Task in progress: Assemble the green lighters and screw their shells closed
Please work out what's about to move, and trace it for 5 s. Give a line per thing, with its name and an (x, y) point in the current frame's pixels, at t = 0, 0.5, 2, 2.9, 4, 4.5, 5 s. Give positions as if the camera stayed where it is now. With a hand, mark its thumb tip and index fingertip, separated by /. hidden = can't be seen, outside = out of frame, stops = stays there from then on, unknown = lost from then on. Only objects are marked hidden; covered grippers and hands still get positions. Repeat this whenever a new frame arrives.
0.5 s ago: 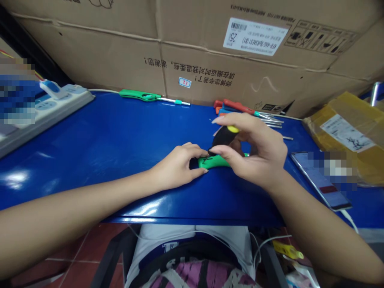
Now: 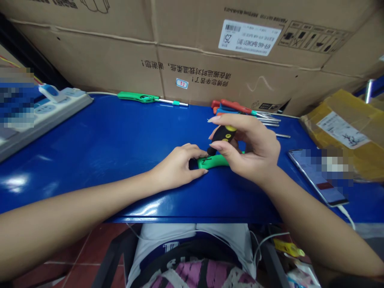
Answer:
green lighter: (215, 162) (219, 157) (198, 135) (201, 149) (206, 153) (204, 147) (210, 131)
black and yellow screwdriver: (220, 138) (245, 109) (216, 127) stops
left hand: (207, 170)/(208, 162) (197, 167)/(208, 153) (191, 135)/(183, 146) (197, 150)/(193, 156) (194, 161)/(199, 151) (195, 154)/(202, 146) (208, 135)/(211, 133)
right hand: (212, 145)/(211, 125) (254, 98)/(265, 97) (238, 134)/(235, 139) (219, 152)/(216, 154) (229, 151)/(220, 153) (222, 148)/(216, 147) (223, 137)/(218, 129)

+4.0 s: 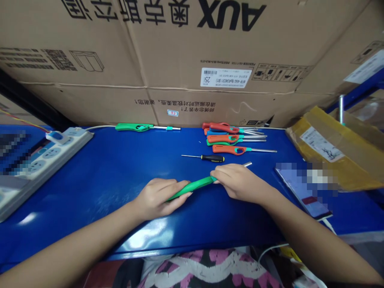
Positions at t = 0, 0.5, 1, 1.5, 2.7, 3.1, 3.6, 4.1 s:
green lighter: (198, 184) (196, 177) (200, 163) (235, 123) (229, 125) stops
green lighter body shell: (134, 127) (134, 127) (134, 127) (134, 127) (132, 127) (139, 134) (158, 148) (173, 161)
left hand: (187, 194)/(191, 185) (188, 187)/(194, 177) (197, 170)/(201, 163) (227, 130)/(227, 124) (172, 134)/(174, 133) (171, 153)/(176, 155) (182, 172)/(191, 161) (166, 170)/(171, 147)
right hand: (219, 178)/(212, 179) (212, 176)/(207, 174) (213, 166)/(207, 158) (228, 151)/(232, 145) (218, 160)/(215, 153) (217, 161)/(207, 157) (202, 184)/(198, 171) (223, 178)/(218, 178)

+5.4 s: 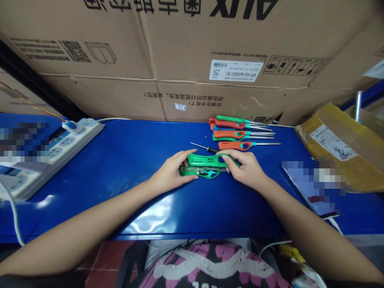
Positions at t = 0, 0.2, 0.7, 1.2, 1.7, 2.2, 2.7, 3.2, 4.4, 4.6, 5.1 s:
green lighter body shell: (203, 172) (199, 167) (202, 167) (199, 174) (200, 175) (206, 174) (208, 168) (205, 167) (200, 165) (199, 162) (201, 159)
green lighter cover shell: (206, 161) (208, 174) (204, 190) (207, 192) stops
lighter mechanism with metal tube: (199, 170) (200, 167) (207, 170) (207, 176) (206, 178) (210, 180) (215, 177) (214, 175) (213, 179) stops
small teal trigger: (211, 174) (209, 168) (211, 169) hidden hidden hidden (216, 173) (212, 170) (212, 167) (214, 163) (214, 168)
left hand: (197, 176)/(198, 150) (194, 174)/(196, 162) (196, 170)/(195, 168) (199, 177)/(199, 175) (199, 177)/(199, 176) (200, 183)/(202, 181) (196, 177)/(197, 167) (192, 168)/(196, 162) (195, 171)/(199, 162) (193, 166)/(196, 158) (198, 200)/(197, 186)
right hand: (224, 157)/(217, 155) (222, 168)/(219, 167) (213, 177)/(208, 166) (209, 174)/(210, 177) (209, 177)/(210, 179) (210, 172)/(211, 173) (235, 173)/(229, 168) (234, 174)/(232, 174) (217, 165)/(218, 166) (219, 163)/(222, 164) (231, 178)/(231, 174)

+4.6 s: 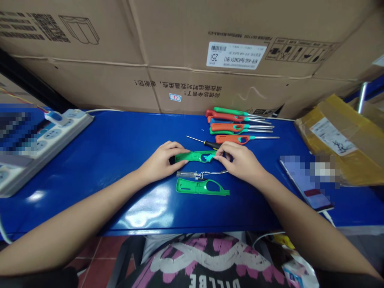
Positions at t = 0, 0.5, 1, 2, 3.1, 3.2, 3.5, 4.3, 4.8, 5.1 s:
green lighter cover shell: (201, 187) (202, 187) (199, 177) (197, 174) (195, 174) (195, 174) (197, 174) stops
lighter mechanism with metal tube: (209, 174) (210, 173) (208, 161) (208, 168) (207, 168) (207, 168) (207, 166) (209, 175) (209, 179) (209, 179)
small teal trigger: (209, 158) (209, 163) (209, 163) (209, 163) (209, 163) (209, 163) (209, 163) (210, 165) stops
left hand: (188, 161)/(191, 153) (192, 195)/(192, 181) (192, 185)/(190, 173) (192, 183)/(192, 170) (189, 168)/(197, 164) (189, 168)/(196, 163) (189, 164)/(193, 158) (193, 177)/(200, 173) (193, 181)/(201, 177) (193, 180)/(202, 177)
right hand: (216, 157)/(219, 158) (227, 173)/(227, 169) (226, 168)/(228, 167) (219, 170)/(216, 168) (218, 171)/(212, 167) (219, 170)/(212, 165) (219, 168)/(218, 168) (218, 164)/(218, 164) (218, 162)/(219, 166) (218, 167)/(211, 161)

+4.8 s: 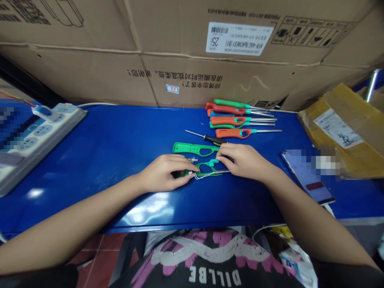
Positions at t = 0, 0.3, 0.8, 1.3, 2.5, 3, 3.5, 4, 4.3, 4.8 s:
lighter mechanism with metal tube: (209, 174) (209, 174) (209, 174) (210, 173) (212, 165) (211, 171) (210, 165) stops
small teal trigger: (212, 162) (212, 162) (216, 160) (217, 154) (223, 153) (223, 153) hidden hidden hidden hidden
left hand: (193, 177)/(201, 173) (193, 177)/(202, 173) (193, 176)/(202, 172) (192, 176)/(203, 174) (192, 176)/(201, 168) (192, 176)/(201, 172) (191, 169)/(199, 169) (191, 174)/(200, 168) stops
right hand: (219, 157)/(219, 161) (219, 163)/(211, 156) (217, 159)/(208, 157) (216, 156)/(212, 155) (226, 168)/(227, 167) (228, 173)/(225, 174) (225, 165)/(224, 164) (224, 165)/(223, 165) (223, 165)/(223, 166) (220, 164)/(223, 167)

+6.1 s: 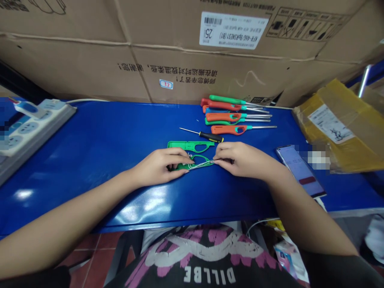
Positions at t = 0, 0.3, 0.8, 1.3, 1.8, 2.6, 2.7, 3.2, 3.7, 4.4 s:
right hand: (216, 162)/(215, 165) (211, 163)/(208, 160) (211, 160)/(214, 163) (210, 161)/(211, 162) (209, 167)/(206, 164) (215, 160)/(212, 161) (214, 162)/(210, 159) (210, 166)/(204, 164) (205, 165)/(205, 165) (205, 165)/(204, 163)

